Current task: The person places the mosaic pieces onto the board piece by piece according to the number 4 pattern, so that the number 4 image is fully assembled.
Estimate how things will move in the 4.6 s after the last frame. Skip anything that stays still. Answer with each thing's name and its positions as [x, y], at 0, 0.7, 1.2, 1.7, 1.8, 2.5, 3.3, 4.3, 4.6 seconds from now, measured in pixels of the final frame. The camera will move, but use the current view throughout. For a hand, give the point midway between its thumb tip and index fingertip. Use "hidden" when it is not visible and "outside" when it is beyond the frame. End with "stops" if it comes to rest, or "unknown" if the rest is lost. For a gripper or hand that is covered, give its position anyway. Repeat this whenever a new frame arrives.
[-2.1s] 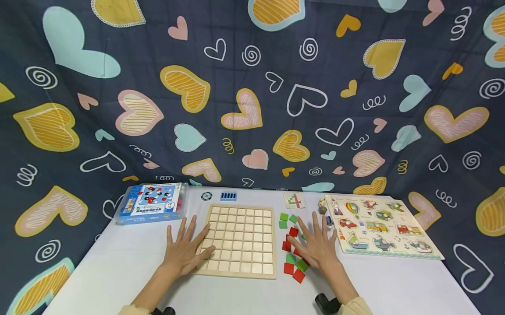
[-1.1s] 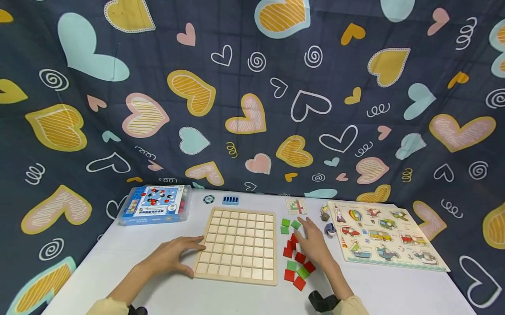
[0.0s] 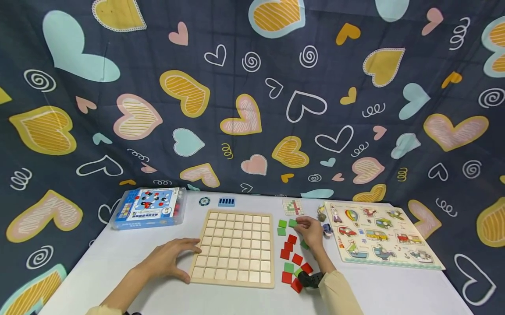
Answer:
green square mosaic tile: [293, 223] [275, 220] [256, 219] [249, 218] stops
lime green square mosaic tile: [282, 224] [282, 224] [282, 224] [282, 224] [282, 224] [282, 223] [281, 222] [277, 221] [268, 220]
right hand: [293, 225] [275, 220] [256, 219] [249, 218] [249, 218] [270, 217] [281, 224] [276, 220] [269, 219]

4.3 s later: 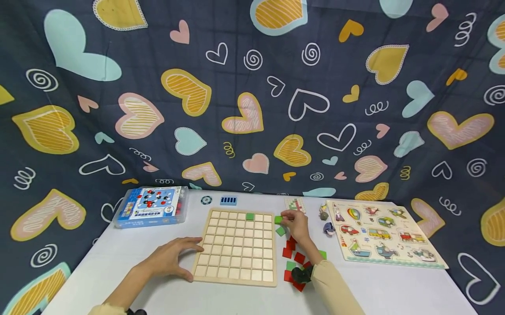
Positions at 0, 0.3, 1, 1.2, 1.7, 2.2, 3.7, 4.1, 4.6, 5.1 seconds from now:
lime green square mosaic tile: [279, 220] [270, 219] [245, 224] [243, 224] stops
green square mosaic tile: [281, 231] [281, 231] [281, 231] [281, 231] [281, 231] [281, 231] [273, 225] [262, 225] [240, 230] [234, 231]
right hand: [278, 219] [270, 218] [244, 222] [242, 223] [242, 222] [272, 224] [273, 224] [261, 224] [240, 229] [233, 229]

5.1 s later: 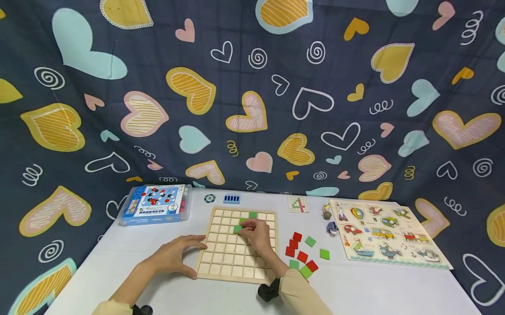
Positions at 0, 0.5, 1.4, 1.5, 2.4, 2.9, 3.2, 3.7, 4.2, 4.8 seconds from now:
lime green square mosaic tile: [324, 254] [324, 254] [324, 254] [324, 254] [324, 254] [321, 252] [307, 249] [269, 245] [241, 240] [228, 238]
right hand: [236, 228] [233, 228] [295, 244] [308, 248] [324, 255] [321, 254] [306, 250] [269, 245] [240, 240] [227, 238]

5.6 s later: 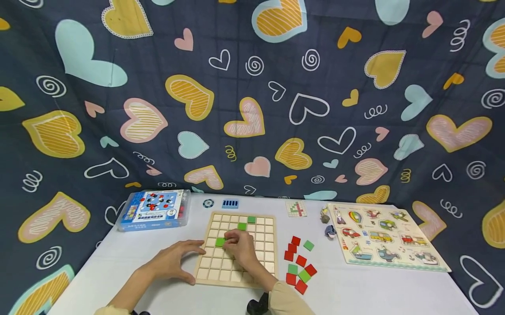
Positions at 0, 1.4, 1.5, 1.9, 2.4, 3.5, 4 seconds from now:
green square mosaic tile: [309, 245] [308, 244] [307, 244] [307, 241] [288, 246] [233, 251] [226, 250]
right hand: [221, 241] [307, 246] [306, 245] [307, 243] [289, 246] [232, 250] [224, 249]

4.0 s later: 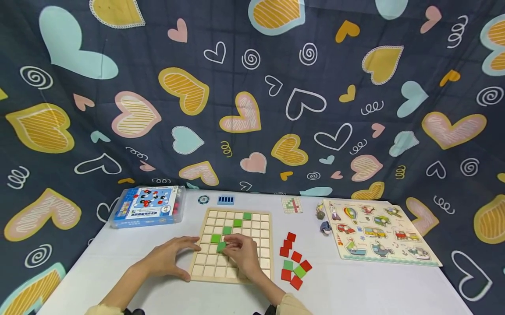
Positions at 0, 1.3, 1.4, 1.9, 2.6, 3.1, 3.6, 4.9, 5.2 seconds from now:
lime green square mosaic tile: [300, 272] hidden hidden [297, 269] [298, 266] [279, 258] [246, 252] [224, 249] [224, 249]
right hand: [220, 246] [263, 251] [279, 256] [298, 266] [298, 266] [278, 257] [245, 251] [233, 250] [267, 260]

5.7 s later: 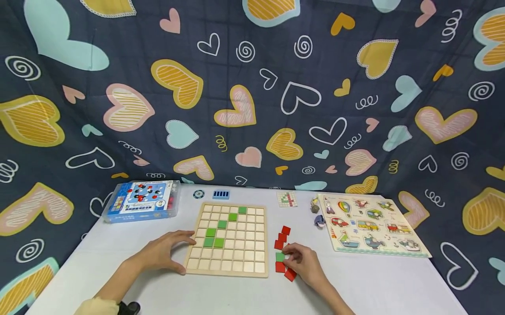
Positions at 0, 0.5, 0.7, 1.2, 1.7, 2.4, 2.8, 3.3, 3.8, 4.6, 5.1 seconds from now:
green square mosaic tile: [280, 256] [279, 254] [273, 251] [253, 245] [239, 244] [229, 244] stops
red square mosaic tile: [300, 250] [300, 250] [300, 250] [300, 250] [300, 250] [300, 250] [300, 250] [300, 250] [300, 244] [266, 225] [251, 219]
right hand: [279, 257] [278, 254] [273, 251] [253, 245] [239, 244] [229, 243] [254, 241] [299, 249] [300, 245] [266, 224] [250, 218]

